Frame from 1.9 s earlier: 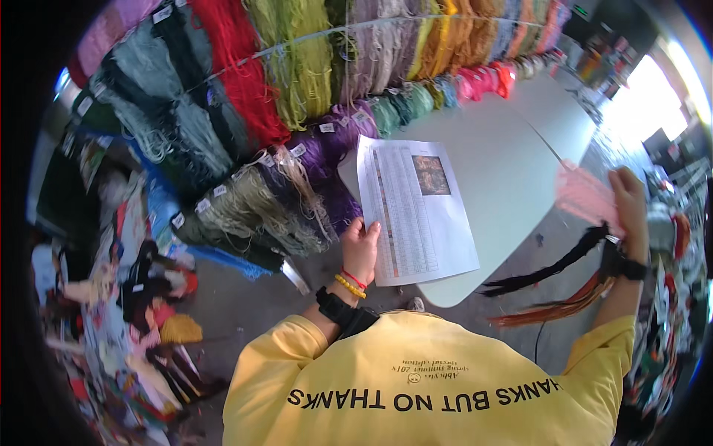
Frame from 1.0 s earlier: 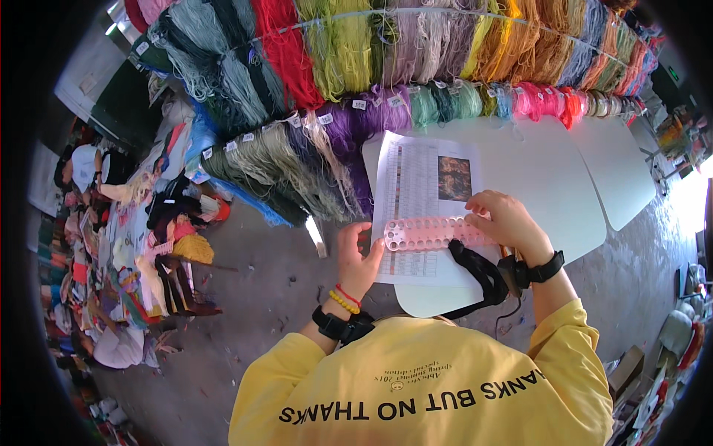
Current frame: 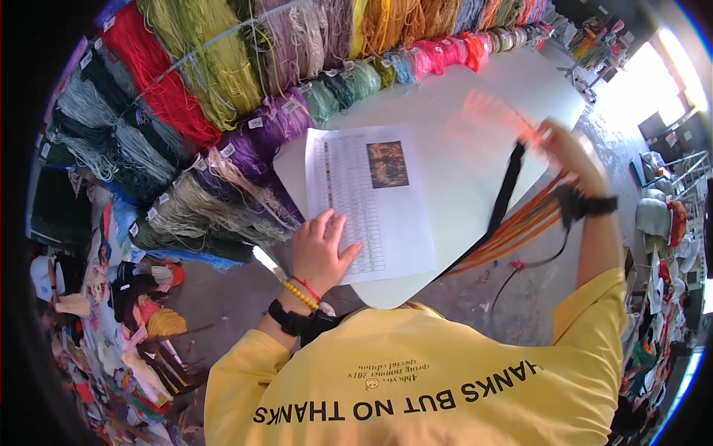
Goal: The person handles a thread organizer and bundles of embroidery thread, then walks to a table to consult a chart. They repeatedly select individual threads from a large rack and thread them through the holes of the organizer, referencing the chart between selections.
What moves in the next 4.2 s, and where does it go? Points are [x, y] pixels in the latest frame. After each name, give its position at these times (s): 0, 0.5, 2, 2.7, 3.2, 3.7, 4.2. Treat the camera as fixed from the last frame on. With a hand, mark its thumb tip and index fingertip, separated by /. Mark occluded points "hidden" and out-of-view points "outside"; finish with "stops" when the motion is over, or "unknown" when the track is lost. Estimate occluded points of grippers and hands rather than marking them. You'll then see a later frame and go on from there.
printed paper color chart: [368, 201] [364, 199] [353, 208] [340, 201] stops
pink thread organizer with thread bundles: [515, 123] [606, 14] [416, 222] [259, 256] hidden hidden hidden
left hand: [356, 249]/[343, 218] [357, 244]/[340, 218] [332, 257]/[334, 254] [261, 265]/[265, 263] [190, 276]/[195, 271] [197, 328]/[202, 326] [209, 328]/[217, 327]

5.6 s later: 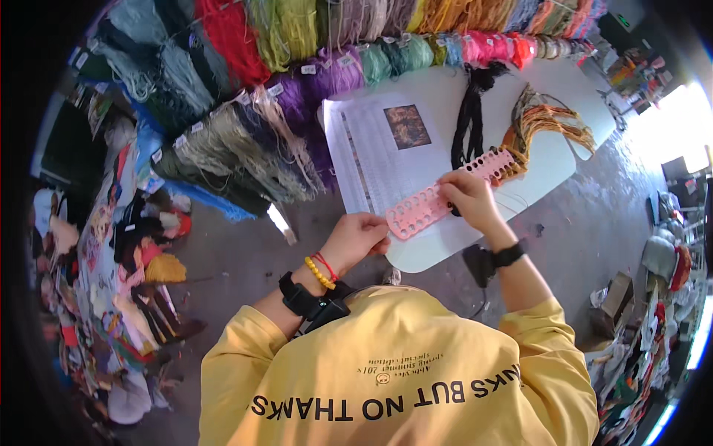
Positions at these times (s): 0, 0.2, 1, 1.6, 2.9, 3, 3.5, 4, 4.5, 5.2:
pink thread organizer with thread bundles: [455, 192] [441, 185] [432, 172] [433, 171] [442, 173] [443, 173] [447, 173] [444, 172] [447, 172] [449, 180]
crimson thread strand: hidden [484, 201] [413, 223] [364, 238] [416, 222] [415, 222] [385, 227] [296, 209] [354, 195] [354, 195]
left hand: [381, 228]/[384, 228] [375, 221]/[379, 221] [375, 191]/[376, 184] [374, 192]/[378, 191] [347, 199]/[350, 200] [337, 198]/[342, 197] [364, 192]/[373, 193] [186, 226]/[190, 247] [203, 244]/[186, 233] [310, 207]/[312, 203]
right hand: [457, 182]/[453, 177] [436, 166]/[431, 162] [384, 180]/[382, 176] [384, 187]/[384, 184] [404, 193]/[403, 191] [406, 192]/[404, 190] [406, 222]/[399, 208] [409, 199]/[403, 166] [412, 197]/[406, 167] [405, 177]/[399, 161]

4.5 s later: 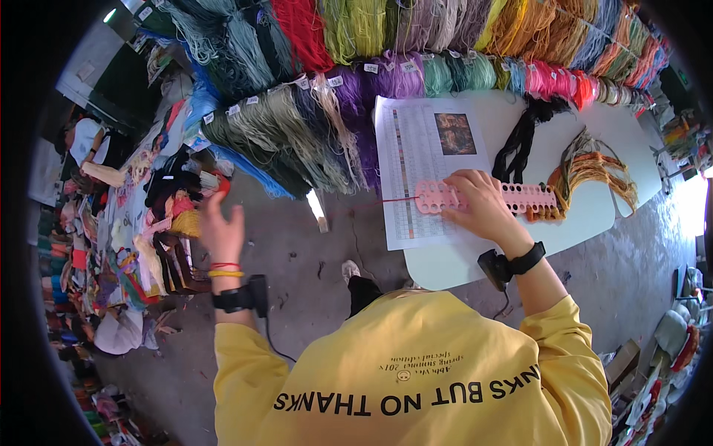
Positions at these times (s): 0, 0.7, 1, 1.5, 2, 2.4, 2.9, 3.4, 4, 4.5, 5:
dark purple thread strand: hidden hidden hidden hidden hidden hidden [189, 2] [337, 295] [352, 259] [341, 212] [278, 208]
left hand: [235, 207]/[222, 193] [348, 199]/[351, 196] [329, 195]/[333, 194] [282, 194]/[285, 191] [269, 196]/[272, 191] [253, 170]/[256, 165] [190, 136]/[207, 107] [305, 247]/[326, 210] [348, 248]/[348, 248] [321, 210]/[319, 212] [243, 212]/[244, 214]
right hand: [449, 213]/[451, 182] [445, 191]/[442, 174] unknown

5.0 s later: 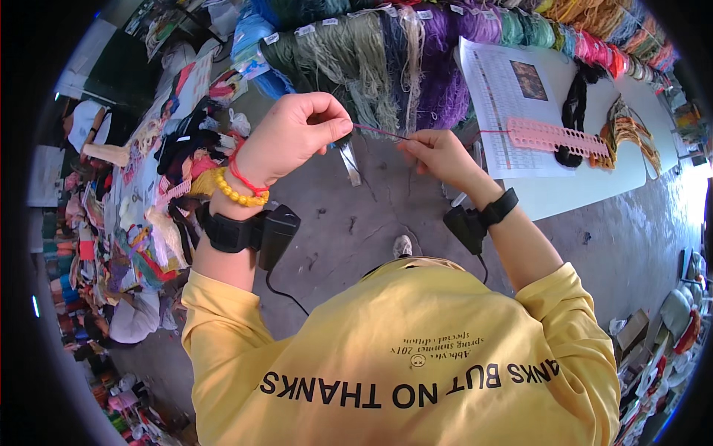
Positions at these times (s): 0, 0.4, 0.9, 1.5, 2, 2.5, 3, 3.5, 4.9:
pink thread organizer with thread bundles: [559, 138] [559, 138] [559, 138] [559, 141] [548, 126] [536, 120] [535, 119] [536, 124] [630, 91]
dark purple thread strand: [377, 130] [417, 170] [536, 204] [520, 117] [541, 109] [493, 111] [484, 104] [502, 114] [528, 60]
left hand: [350, 125]/[348, 130] [413, 167]/[404, 167] [515, 179]/[514, 182] [510, 140]/[507, 143] [508, 103]/[503, 105] [505, 116]/[501, 107] [506, 113]/[506, 115] [516, 116]/[524, 119] [491, 149]/[494, 120]
right hand: [405, 149]/[398, 151] [413, 180]/[410, 150] [572, 196]/[571, 194] [536, 119]/[534, 117] [561, 113]/[558, 109] [520, 107]/[519, 104] [521, 110]/[518, 108] [528, 110]/[525, 109] [630, 64]/[620, 59]

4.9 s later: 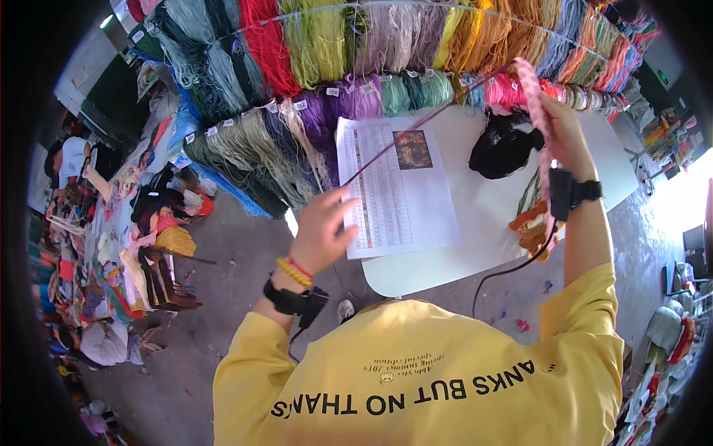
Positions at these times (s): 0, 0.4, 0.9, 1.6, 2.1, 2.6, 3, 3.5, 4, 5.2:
pink thread organizer with thread bundles: [541, 128] [644, 104] [463, 192] [458, 188] [455, 172] stops
dark purple thread strand: [418, 125] [451, 126] [489, 129] stops
right hand: [542, 95]/[529, 94] [653, 73]/[645, 75] [474, 145]/[482, 136] [456, 220]/[454, 185] [369, 175]/[373, 153] [366, 168]/[373, 143] [365, 168]/[372, 142] [367, 168]/[371, 143] [369, 169]/[373, 146] [385, 54]/[386, 53]

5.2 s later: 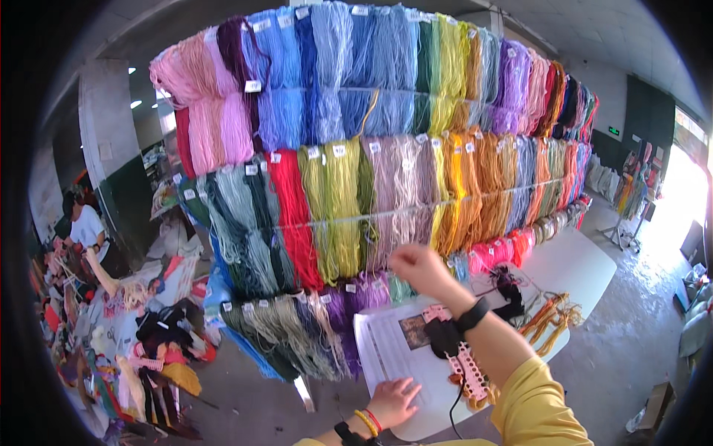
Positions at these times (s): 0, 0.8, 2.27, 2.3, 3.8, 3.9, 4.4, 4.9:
blue thread strand: hidden hidden hidden hidden [432, 317] [431, 313] [399, 317] [385, 332]
left hand: [415, 407]/[417, 386] [413, 408]/[416, 392] [416, 393]/[418, 379] [416, 386]/[417, 373] [422, 311]/[426, 311] [423, 308]/[427, 309] [355, 299]/[356, 308] [331, 353]/[327, 345]
right hand: [393, 264]/[392, 260] [388, 39]/[389, 41] [611, 275]/[606, 275] [635, 277]/[631, 277] [438, 320]/[440, 318] [439, 318]/[440, 317] [440, 337]/[440, 318] [447, 335]/[445, 323]

